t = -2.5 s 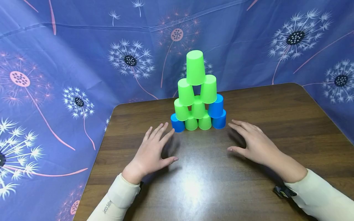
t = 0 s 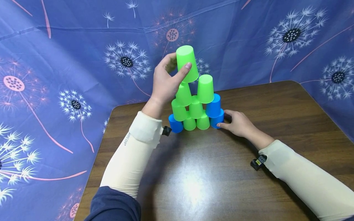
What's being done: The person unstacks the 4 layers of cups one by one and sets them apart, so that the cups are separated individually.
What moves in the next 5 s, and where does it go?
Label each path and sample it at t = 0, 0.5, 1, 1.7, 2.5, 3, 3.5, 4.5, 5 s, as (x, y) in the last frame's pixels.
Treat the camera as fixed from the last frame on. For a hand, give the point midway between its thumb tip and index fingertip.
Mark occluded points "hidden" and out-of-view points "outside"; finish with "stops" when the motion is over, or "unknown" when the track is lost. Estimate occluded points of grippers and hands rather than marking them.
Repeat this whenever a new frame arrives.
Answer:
green plastic cup: (188, 63) (151, 67) (135, 101) (125, 116) stops
left hand: (190, 58) (152, 62) (135, 97) (124, 114) (126, 114) (129, 100) (151, 94) (185, 87) (187, 85)

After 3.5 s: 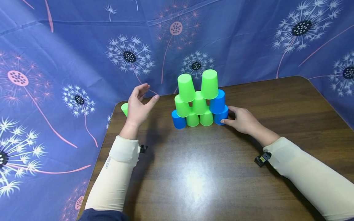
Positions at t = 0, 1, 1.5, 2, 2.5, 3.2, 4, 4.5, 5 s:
green plastic cup: (186, 88) (187, 87) (187, 87) (178, 86) (152, 95) (131, 119) (124, 125) stops
left hand: (154, 89) (189, 83) (190, 81) (179, 79) (151, 90) (129, 114) (122, 122) stops

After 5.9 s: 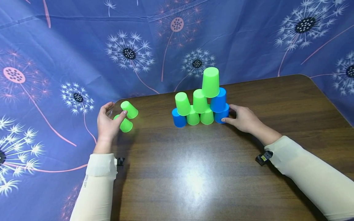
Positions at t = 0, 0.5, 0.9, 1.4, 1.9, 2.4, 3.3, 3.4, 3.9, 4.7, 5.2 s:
green plastic cup: (211, 82) (211, 82) (211, 82) (211, 82) (210, 82) (211, 82) (192, 77) (184, 76) (157, 82) (149, 98) (147, 102)
left hand: (121, 106) (142, 94) (165, 86) (191, 81) (212, 79) (214, 79) (195, 75) (187, 74) (160, 80) (149, 97) (148, 101)

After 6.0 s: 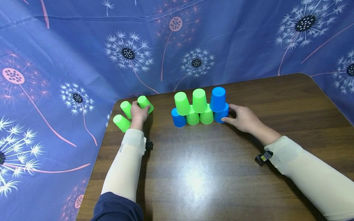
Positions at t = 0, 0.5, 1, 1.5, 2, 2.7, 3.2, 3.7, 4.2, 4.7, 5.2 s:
green plastic cup: (182, 103) (182, 103) (182, 103) (182, 103) (182, 104) (181, 102) (174, 99) (166, 98) (157, 100) (148, 105) (142, 112)
left hand: (146, 103) (143, 96) (159, 91) (173, 95) (183, 98) (183, 97) (176, 94) (167, 93) (157, 96) (147, 102) (141, 107)

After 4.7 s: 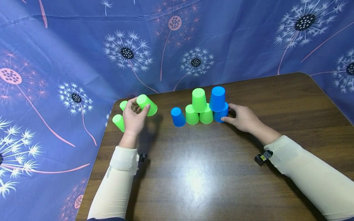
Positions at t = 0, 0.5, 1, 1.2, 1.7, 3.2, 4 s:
green plastic cup: (147, 105) (141, 111) (140, 116) stops
left hand: (147, 101) (141, 107) (139, 112) (139, 113) (138, 114) (160, 96) (184, 95)

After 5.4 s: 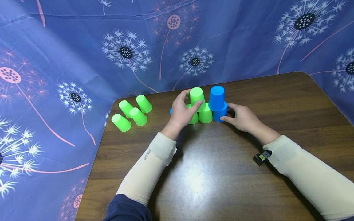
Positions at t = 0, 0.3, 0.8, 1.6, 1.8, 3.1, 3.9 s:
green plastic cup: (197, 99) (192, 98) (179, 98) (145, 110) (140, 114) (132, 128) (132, 128)
left hand: (201, 95) (195, 94) (181, 94) (145, 106) (139, 110) (131, 126) (128, 122)

